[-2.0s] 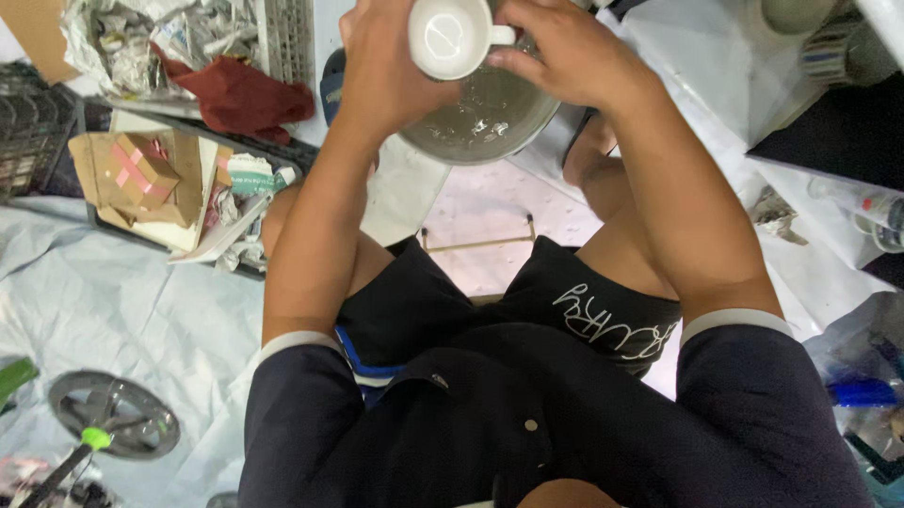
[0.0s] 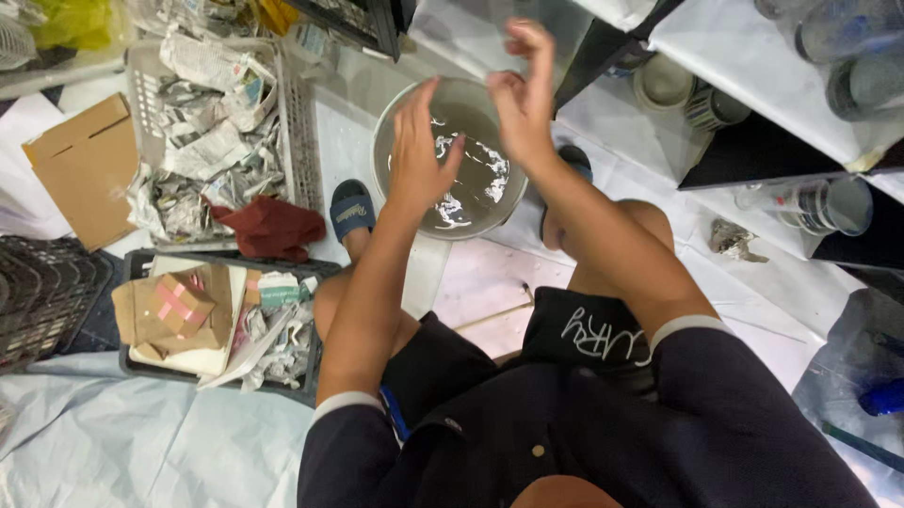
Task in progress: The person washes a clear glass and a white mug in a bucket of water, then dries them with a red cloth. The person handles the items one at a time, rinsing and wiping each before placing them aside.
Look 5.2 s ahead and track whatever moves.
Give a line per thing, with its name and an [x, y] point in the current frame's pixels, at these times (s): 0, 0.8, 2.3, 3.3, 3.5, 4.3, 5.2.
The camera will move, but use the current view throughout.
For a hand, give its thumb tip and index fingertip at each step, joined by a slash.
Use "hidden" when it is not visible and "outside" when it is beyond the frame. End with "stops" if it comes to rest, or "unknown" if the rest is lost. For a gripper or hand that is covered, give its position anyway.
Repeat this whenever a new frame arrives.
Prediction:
left hand: [462, 140]/[433, 81] [450, 158]/[436, 112] [469, 196]/[432, 181] [448, 187]/[434, 134] [445, 186]/[425, 131] [445, 184]/[428, 138] [443, 188]/[422, 151]
right hand: [506, 80]/[534, 31] [524, 49]/[545, 38] [481, 151]/[472, 129] [479, 144]/[448, 140] [473, 149]/[442, 149] [468, 206]/[449, 176] [472, 180]/[458, 159]

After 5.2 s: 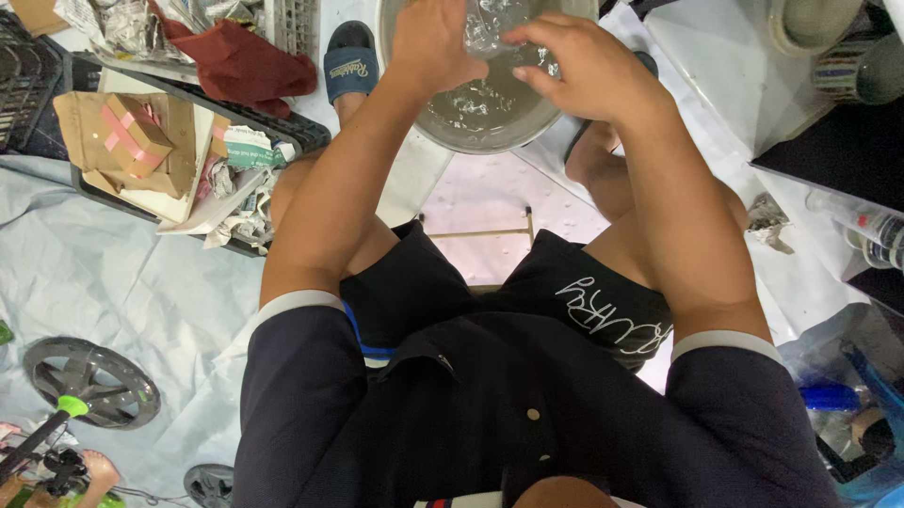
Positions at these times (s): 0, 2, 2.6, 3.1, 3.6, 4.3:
tall clear ribbed glass: [494, 25] [511, 20] hidden hidden hidden outside
left hand: [478, 66]/[464, 5] [509, 51]/outside [561, 72]/outside [553, 100]/[577, 28] [535, 101]/[555, 66] [252, 169]/[243, 148]
right hand: [520, 78]/[510, 40] [538, 52]/[553, 22] unknown

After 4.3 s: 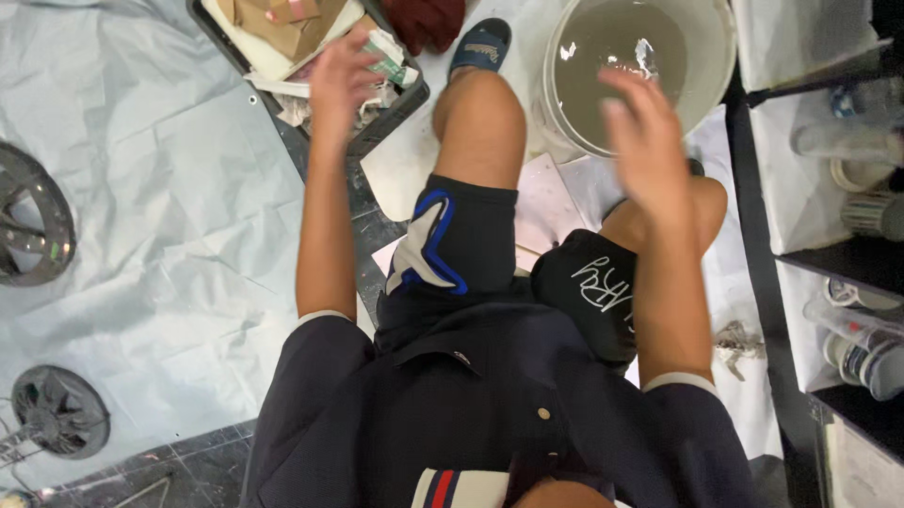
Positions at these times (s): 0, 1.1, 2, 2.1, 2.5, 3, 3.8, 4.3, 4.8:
red cloth: [424, 21] outside [642, 301] [625, 307] [502, 225] [390, 245] [453, 182] [457, 179] [565, 277]
newspaper scrap: hidden hidden [653, 269] [643, 273] [612, 228] [398, 192] outside hidden hidden
left hand: [377, 82]/[372, 59] [420, 8]/outside [598, 274]/[602, 249] [590, 273]/[595, 248] [467, 209]/[478, 193] [396, 203]/[405, 179] outside outside [522, 231]/[528, 228]
right hand: [621, 116]/[617, 85] [602, 95]/[613, 67] [617, 308]/[651, 288] [610, 306]/[644, 288] [596, 251]/[616, 247] [412, 244]/[428, 176] [465, 212]/[468, 194] [469, 215]/[469, 198] [559, 306]/[578, 289]

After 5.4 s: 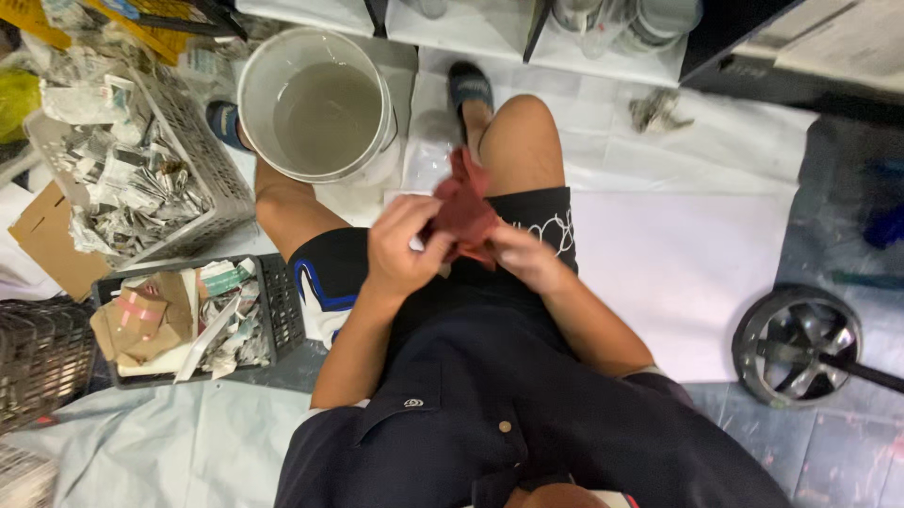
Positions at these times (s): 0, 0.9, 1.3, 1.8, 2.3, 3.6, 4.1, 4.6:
tall clear ribbed glass: hidden hidden hidden [350, 138] [287, 260] [318, 285] [311, 256] [349, 247]
red cloth: [465, 212] [499, 166] [486, 163] [452, 136] [349, 219] [355, 299] [349, 267] [401, 241]
left hand: [445, 227]/[437, 204] [437, 2]/outside unknown
right hand: [514, 252]/[473, 231] [473, 169]/[473, 158] [490, 162]/[485, 151] [448, 129]/[453, 100] [333, 232]/[326, 196] [345, 343]/[296, 319] [332, 300]/[299, 259] [357, 270]/[343, 239]

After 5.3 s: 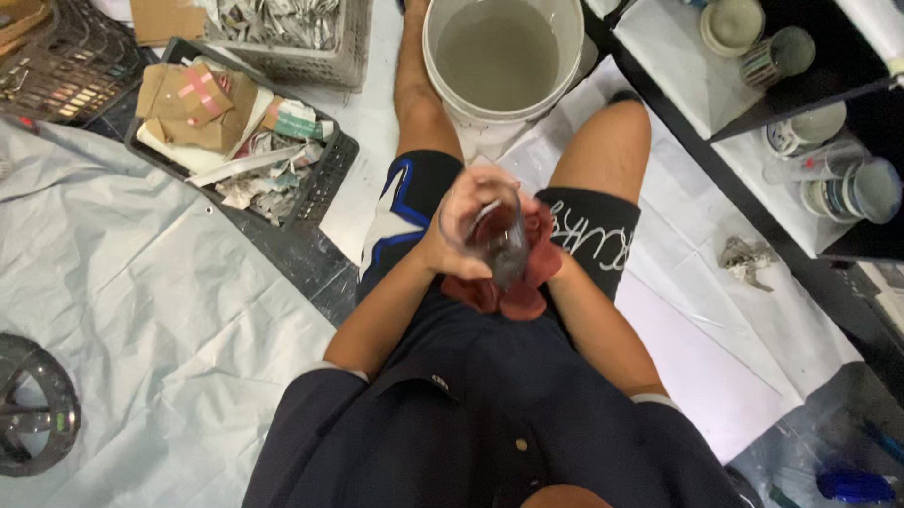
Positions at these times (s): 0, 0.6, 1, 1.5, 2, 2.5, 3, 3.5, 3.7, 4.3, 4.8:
tall clear ribbed glass: [489, 230] [429, 225] [461, 226] [508, 214] [520, 250] [518, 250] [555, 251] [530, 240] [526, 246] [533, 243] [532, 241]
red cloth: [517, 271] [563, 188] [478, 248] [536, 231] [544, 287] [556, 262] [602, 280] [576, 262] [579, 241] [570, 281] [603, 213]
left hand: [491, 271]/[507, 182] [436, 258]/[438, 173] [486, 249]/[476, 192] [496, 235]/[527, 200] [459, 222]/[491, 180] [506, 259]/[500, 224] [481, 239]/[516, 212] [498, 242]/[487, 210] [520, 293]/[503, 225] [467, 219]/[473, 224] [513, 269]/[499, 235]
right hand: [485, 260]/[466, 246] [591, 181]/[548, 164] [517, 278]/[484, 235] [529, 258]/[524, 218] [522, 314]/[531, 259] [567, 259]/[551, 228] [560, 282]/[560, 245] [570, 259]/[565, 221] [585, 247]/[575, 215] [549, 279]/[543, 235] [603, 212]/[591, 184]

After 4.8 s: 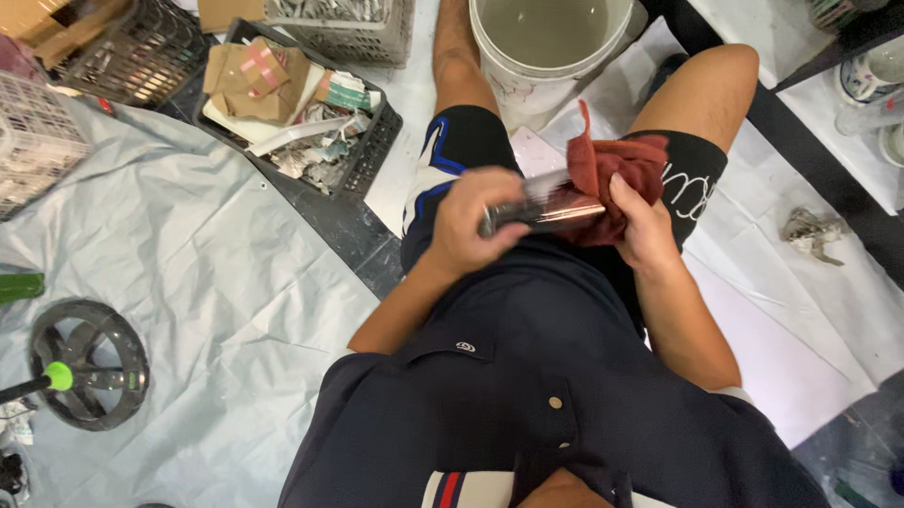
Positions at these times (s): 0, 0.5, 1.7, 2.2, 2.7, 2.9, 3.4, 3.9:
tall clear ribbed glass: [548, 206] [561, 206] [551, 196] [528, 224] [515, 216] [533, 206] [556, 168] [495, 135]
red cloth: [619, 181] [641, 206] [643, 189] [584, 224] [558, 214] [590, 191] [645, 164] [522, 220]
left hand: [529, 226]/[514, 191] [504, 209]/[528, 208] [526, 256]/[534, 177] [491, 265]/[513, 197] [485, 249]/[514, 204] [506, 246]/[516, 178] [534, 236]/[526, 158] [486, 212]/[479, 148]
right hand: [619, 178]/[607, 155] [612, 237]/[621, 181] [591, 211]/[613, 160] [578, 278]/[548, 222] [548, 257]/[523, 222] [575, 198]/[574, 166] [565, 191]/[570, 161] [513, 214]/[509, 188]

